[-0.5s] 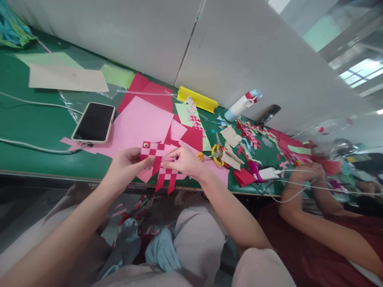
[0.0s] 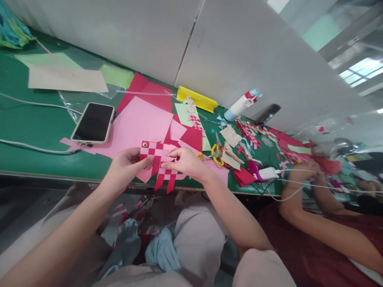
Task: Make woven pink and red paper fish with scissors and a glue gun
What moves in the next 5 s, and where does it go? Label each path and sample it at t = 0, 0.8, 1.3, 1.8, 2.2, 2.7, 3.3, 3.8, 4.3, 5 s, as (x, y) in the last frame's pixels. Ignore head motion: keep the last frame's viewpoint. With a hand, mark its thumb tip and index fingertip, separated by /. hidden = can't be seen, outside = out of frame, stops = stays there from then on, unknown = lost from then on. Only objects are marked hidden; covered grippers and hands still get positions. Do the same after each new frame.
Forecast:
joined pair of woven pink and red paper fish: (158, 161) (157, 160) (158, 160) (157, 158) (153, 154) (151, 153) (149, 152) (147, 148) (136, 150) (134, 152)
left hand: (156, 157)/(154, 156) (156, 157)/(154, 156) (157, 158)/(155, 156) (156, 156)/(153, 156) (151, 152)/(148, 153) (146, 151)/(144, 151) (144, 148)/(142, 148) (141, 146)/(140, 145) (131, 148)/(126, 147) (108, 151)/(107, 149)
right hand: (159, 166)/(171, 166) (162, 165)/(166, 166) (161, 156)/(169, 160) (171, 153)/(172, 153) (182, 162)/(183, 161) (163, 179)/(167, 177) (171, 174)/(173, 178) (173, 175)/(175, 181) (165, 202)/(163, 207) (157, 178)/(157, 177)

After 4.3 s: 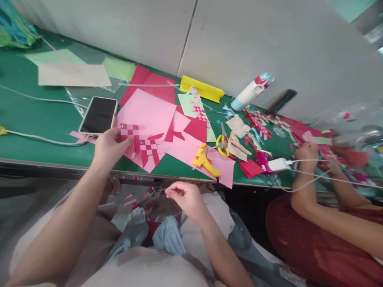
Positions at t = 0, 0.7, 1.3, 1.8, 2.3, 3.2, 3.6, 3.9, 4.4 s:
left hand: (134, 139)/(129, 139) (113, 142)/(113, 141) (152, 165)/(158, 158) (157, 168)/(160, 159) (155, 167)/(158, 159) (157, 156)/(153, 152) (157, 156)/(156, 147) (155, 157)/(154, 151) (132, 156)/(139, 156)
right hand: (168, 190)/(167, 196) (160, 169)/(160, 167) (165, 157)/(161, 153) (162, 150)/(155, 147) (161, 150)/(155, 148) (207, 164)/(209, 161) (205, 167)/(208, 159) (207, 168)/(210, 164) (207, 166)/(209, 165)

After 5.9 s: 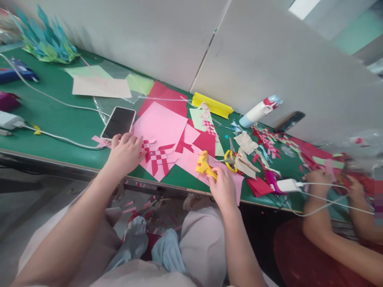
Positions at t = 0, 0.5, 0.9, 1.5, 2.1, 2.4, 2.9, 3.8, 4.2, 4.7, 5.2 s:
scissors with yellow and red handles: (231, 157) (231, 157) (231, 157) (231, 157) (232, 156) (233, 156) (227, 152) (189, 178) (192, 180) (193, 181) (193, 183)
beige paper scrap: (247, 165) (247, 165) (246, 155) (258, 150) (251, 160) stops
left hand: (144, 149)/(144, 140) (146, 150)/(144, 141) (166, 150)/(168, 146) (187, 152)/(188, 152) (193, 152)/(193, 152) (191, 152)/(192, 152) (170, 145)/(170, 143) (140, 160)/(139, 165) (168, 179)/(161, 180) (165, 172)/(158, 174) (164, 173)/(159, 177)
right hand: (211, 175)/(211, 172) (214, 169)/(215, 165) (235, 163)/(236, 161) (259, 154)/(258, 153) (235, 163)/(240, 157) (236, 163)/(243, 155) (228, 168)/(230, 155) (181, 198)/(180, 185) (183, 199)/(182, 187) (184, 200)/(182, 188) (185, 202)/(183, 191)

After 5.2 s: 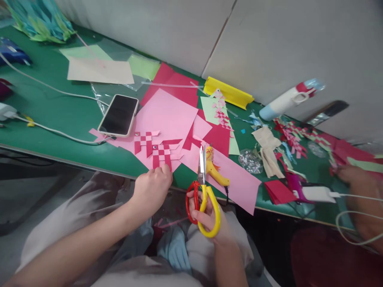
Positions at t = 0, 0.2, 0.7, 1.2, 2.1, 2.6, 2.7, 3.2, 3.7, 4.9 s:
joined pair of woven pink and red paper fish: (153, 149) (153, 149) (154, 160) (157, 168) (157, 169) (160, 170) (162, 173) (167, 178) (167, 179) (169, 184)
scissors with yellow and red handles: (202, 188) (201, 188) (195, 207) (193, 228) (193, 232) (187, 238) (188, 239) (193, 245) stops
left hand: (169, 173)/(163, 177) (166, 172)/(162, 177) (157, 193)/(158, 199) (161, 212)/(145, 217) (165, 195)/(163, 199) (172, 193)/(170, 195) (175, 196)/(173, 198) (184, 201)/(180, 197) (186, 199)/(182, 198) (189, 202)/(182, 205)
right hand: (191, 211)/(189, 196) (191, 212)/(188, 197) (189, 230)/(185, 214) (191, 253)/(183, 237) (189, 254)/(184, 241) (181, 256)/(177, 244) (181, 258)/(178, 245) (184, 265)/(185, 250) (187, 267)/(186, 253) (190, 259)/(186, 249)

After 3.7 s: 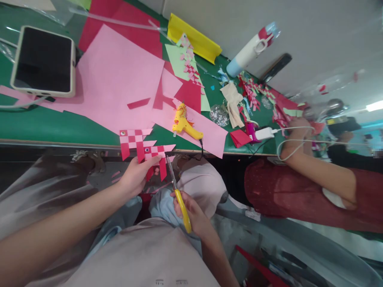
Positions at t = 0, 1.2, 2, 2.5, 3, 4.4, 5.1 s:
left hand: (164, 156)/(160, 157) (168, 158)/(161, 164) stops
right hand: (174, 205)/(172, 199) (175, 200)/(171, 196) stops

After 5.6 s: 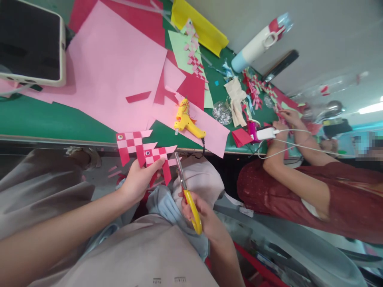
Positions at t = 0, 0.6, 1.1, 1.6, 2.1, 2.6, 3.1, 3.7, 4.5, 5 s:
joined pair of woven pink and red paper fish: (142, 151) (145, 151) (147, 151) (148, 154) (146, 158) (143, 163) (154, 166) (131, 116) (142, 113) (142, 113)
scissors with yellow and red handles: (186, 191) (208, 137) (201, 122) (202, 124) (209, 127) (209, 127) (209, 127) (209, 127) (212, 122) (225, 110)
left hand: (168, 157)/(160, 164) (168, 166)/(161, 161) (173, 159)/(163, 161) (170, 160)/(162, 160) (160, 161)/(157, 163) (164, 172)/(162, 168) (130, 175)/(135, 172) (113, 122)/(109, 135) (137, 98)/(125, 122) (134, 95)/(122, 113)
right hand: (184, 206)/(180, 197) (206, 150)/(211, 140) (205, 132)/(207, 125) (205, 133)/(206, 128) (215, 147)/(209, 146) (167, 163)/(166, 167) (175, 161)/(173, 165) (158, 108)/(159, 110) (216, 131)/(216, 123) (227, 120)/(228, 116)

